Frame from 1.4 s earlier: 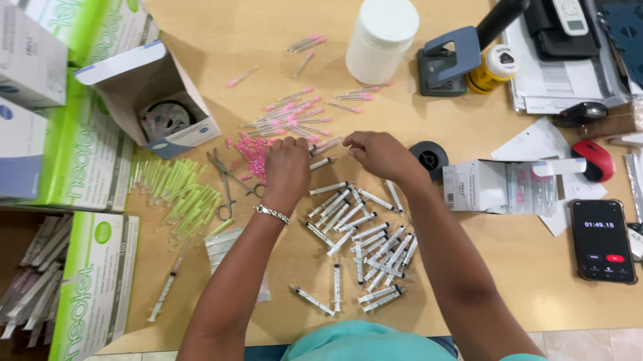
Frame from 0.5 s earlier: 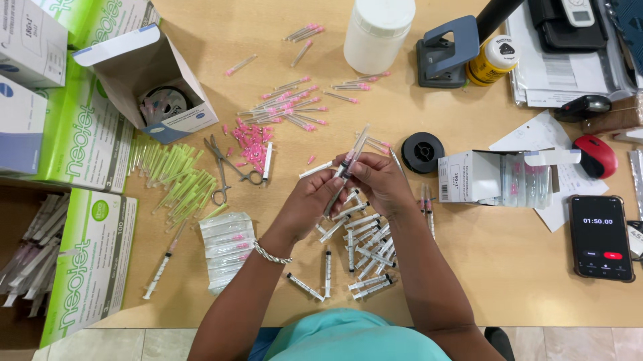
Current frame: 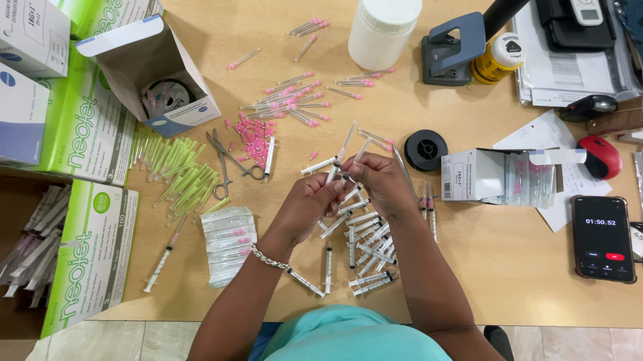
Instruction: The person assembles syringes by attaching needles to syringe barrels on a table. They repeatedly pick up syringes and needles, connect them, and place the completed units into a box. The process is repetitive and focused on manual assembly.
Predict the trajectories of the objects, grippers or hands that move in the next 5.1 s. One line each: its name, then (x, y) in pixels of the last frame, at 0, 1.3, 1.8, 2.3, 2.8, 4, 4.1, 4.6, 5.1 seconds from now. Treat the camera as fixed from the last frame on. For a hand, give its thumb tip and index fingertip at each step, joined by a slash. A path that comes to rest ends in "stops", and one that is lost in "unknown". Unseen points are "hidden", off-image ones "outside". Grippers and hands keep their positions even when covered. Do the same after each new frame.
syringe with pink capped needle: (336, 166) (337, 180) hidden hidden hidden hidden hidden hidden hidden
left hand: (341, 181)/(344, 190) (338, 189)/(335, 200) (312, 176)/(307, 170) (309, 158)/(302, 155) (320, 147)/(312, 131) (28, 226)/(18, 239) (43, 222)/(49, 224) (52, 196)/(52, 200) (14, 203)/(9, 210)
right hand: (350, 166)/(348, 166) (352, 162)/(347, 165) (374, 161)/(360, 161) (369, 156)/(359, 169) (331, 160)/(330, 174) (275, 209)/(271, 194) (273, 217)/(269, 201) (291, 218)/(286, 204) (297, 218)/(290, 208)

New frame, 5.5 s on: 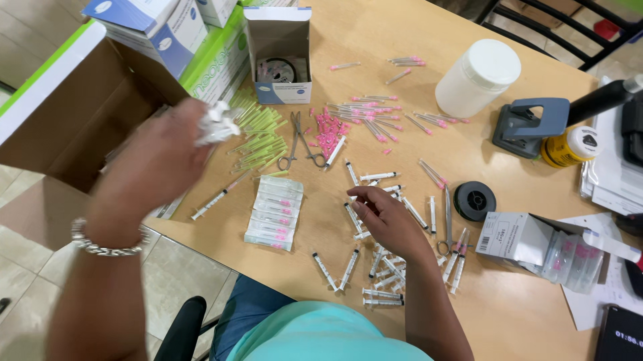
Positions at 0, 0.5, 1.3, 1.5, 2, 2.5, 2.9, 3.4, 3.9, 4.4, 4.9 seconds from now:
bunch of syringes with needles: (209, 125) (374, 164) (360, 160) (363, 159) (379, 155) stops
syringe with pink capped needle: hidden hidden hidden hidden hidden hidden hidden hidden (355, 172) (359, 180) (391, 225)
left hand: (204, 147)/(204, 126) (378, 163)/(374, 164) (347, 183)/(341, 168) (348, 187)/(341, 164) (384, 204)/(385, 217) (390, 210)/(382, 210) (363, 191)/(361, 186) (385, 205)/(375, 195) (351, 185)/(343, 181) (362, 182)/(362, 176) (392, 218)/(392, 233)
right hand: (356, 203)/(349, 194) (362, 194)/(362, 198) (404, 194)/(409, 197) (401, 199)/(404, 198) (401, 197)/(398, 188) (408, 195)/(405, 196) (419, 199)/(412, 197) (432, 201)/(421, 199) (425, 197)/(407, 225) (398, 206)/(393, 197) (404, 220)/(399, 213)

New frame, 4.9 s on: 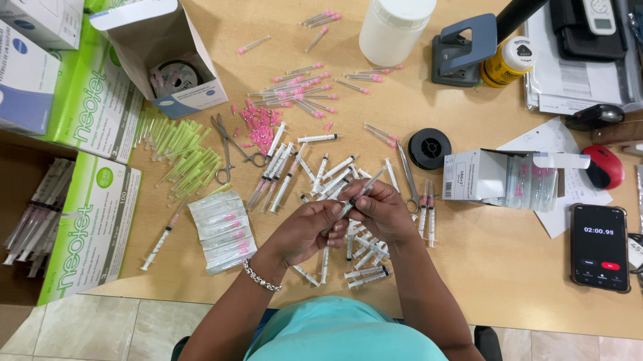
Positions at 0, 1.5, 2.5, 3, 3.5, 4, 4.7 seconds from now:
syringe with pink capped needle: hidden hidden hidden (291, 171) (350, 214) hidden hidden
syringe with pink capped needle: hidden hidden hidden hidden (283, 173) (283, 173) (293, 161)
left hand: (342, 204)/(346, 220) (312, 186)/(321, 192) (322, 175)/(308, 167) (292, 167)/(296, 167) (345, 212)/(354, 221) (343, 198)/(337, 192) (296, 176)/(294, 174)
right hand: (356, 200)/(350, 193) (348, 180)/(336, 173) (378, 166)/(365, 166) (350, 180)/(338, 176) (361, 202)/(351, 197) (390, 159)/(375, 164) (373, 176)/(366, 165)

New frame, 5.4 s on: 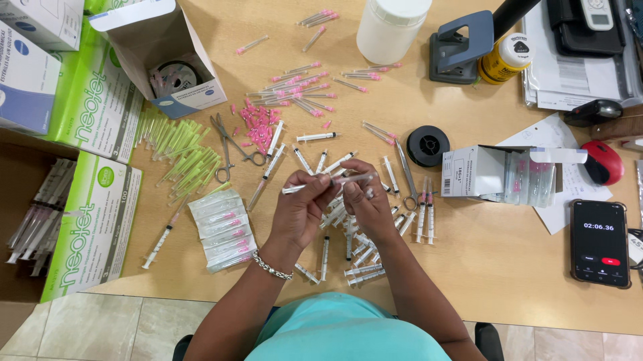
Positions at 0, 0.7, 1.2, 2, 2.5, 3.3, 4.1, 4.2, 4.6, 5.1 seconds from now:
syringe with pink capped needle: (161, 241) (161, 241) (161, 241) (161, 241) (161, 241) (161, 241) (158, 238) (154, 236) (186, 233) (313, 216)
syringe with pink capped needle: (316, 183) (351, 198) hidden hidden hidden hidden hidden hidden hidden hidden
syringe with pink capped needle: (267, 172) (267, 172) (267, 172) (320, 181) (352, 201) hidden hidden hidden hidden hidden
left hand: (325, 177)/(315, 182) (350, 198)/(349, 213) (348, 197)/(336, 183) (310, 177)/(309, 176) (345, 200)/(354, 215) (289, 200)/(274, 189) (157, 248)/(154, 242) (153, 246)/(151, 243) (183, 240)/(203, 229) (309, 216)/(322, 226)
right hand: (350, 181)/(344, 170) (357, 183)/(347, 188) (385, 158)/(370, 171) (345, 186)/(344, 169) (365, 187)/(355, 190) (324, 159)/(312, 156) (175, 69)/(165, 54) (162, 77)/(161, 62) (177, 214)/(162, 211) (318, 199)/(315, 200)

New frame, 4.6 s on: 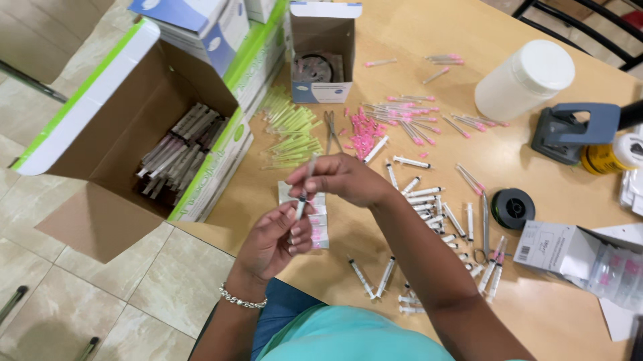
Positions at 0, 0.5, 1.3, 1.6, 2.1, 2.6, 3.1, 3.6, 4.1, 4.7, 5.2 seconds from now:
syringe with pink capped needle: (300, 206) (406, 233) hidden hidden hidden hidden hidden hidden hidden hidden hidden
bunch of syringes with needles: hidden hidden hidden hidden hidden hidden (165, 144) (315, 168) (410, 200) (417, 232) (417, 229)
left hand: (295, 211)/(311, 208) (405, 232)/(413, 246) (411, 220)/(403, 202) (296, 201)/(287, 189) (233, 204)/(213, 197) (228, 205)/(216, 199) (229, 204)/(218, 199) (311, 228)/(271, 179) (425, 196)/(437, 200) (439, 238)/(439, 240) (440, 235)/(432, 236)
right hand: (305, 186)/(291, 179) (417, 219)/(410, 220) (460, 182)/(465, 176) (366, 119)/(363, 112) (191, 155)/(182, 142) (174, 113)/(193, 132) (184, 118)/(174, 118) (305, 198)/(308, 190) (405, 243)/(423, 204) (450, 220)/(449, 225) (446, 227)/(444, 223)

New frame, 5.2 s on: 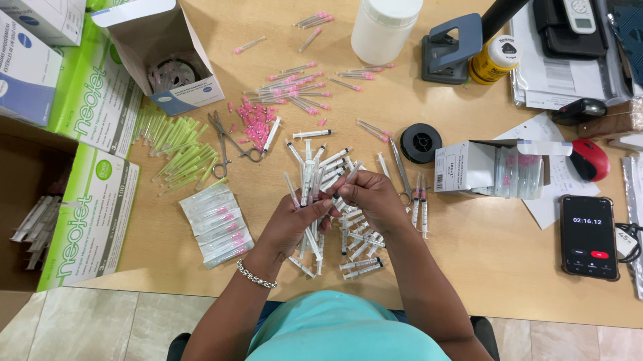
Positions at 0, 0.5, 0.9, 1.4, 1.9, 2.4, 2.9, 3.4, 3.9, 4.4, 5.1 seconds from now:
bunch of syringes with needles: (311, 201) (323, 187) (315, 188) (306, 207) (309, 202) (322, 183) (309, 191) (315, 196) (319, 185) (335, 181) (321, 195)
left hand: (332, 198)/(330, 201) (330, 198)/(321, 199) (328, 191)/(330, 190) (326, 199)/(328, 202) (328, 206)/(333, 205) (327, 193)/(323, 191) (329, 191)/(326, 190) (336, 200)/(339, 202) (334, 193)/(337, 194) (325, 199)/(327, 186) (339, 204)/(346, 201)
right hand: (339, 188)/(338, 185) (358, 169)/(357, 177) (356, 184)/(356, 184) (349, 183)/(349, 179) (334, 188)/(330, 185) (334, 177)/(337, 183) (368, 173)/(367, 158) (342, 183)/(343, 183) (340, 185)/(340, 188) (369, 166)/(358, 176) (335, 186)/(328, 186)

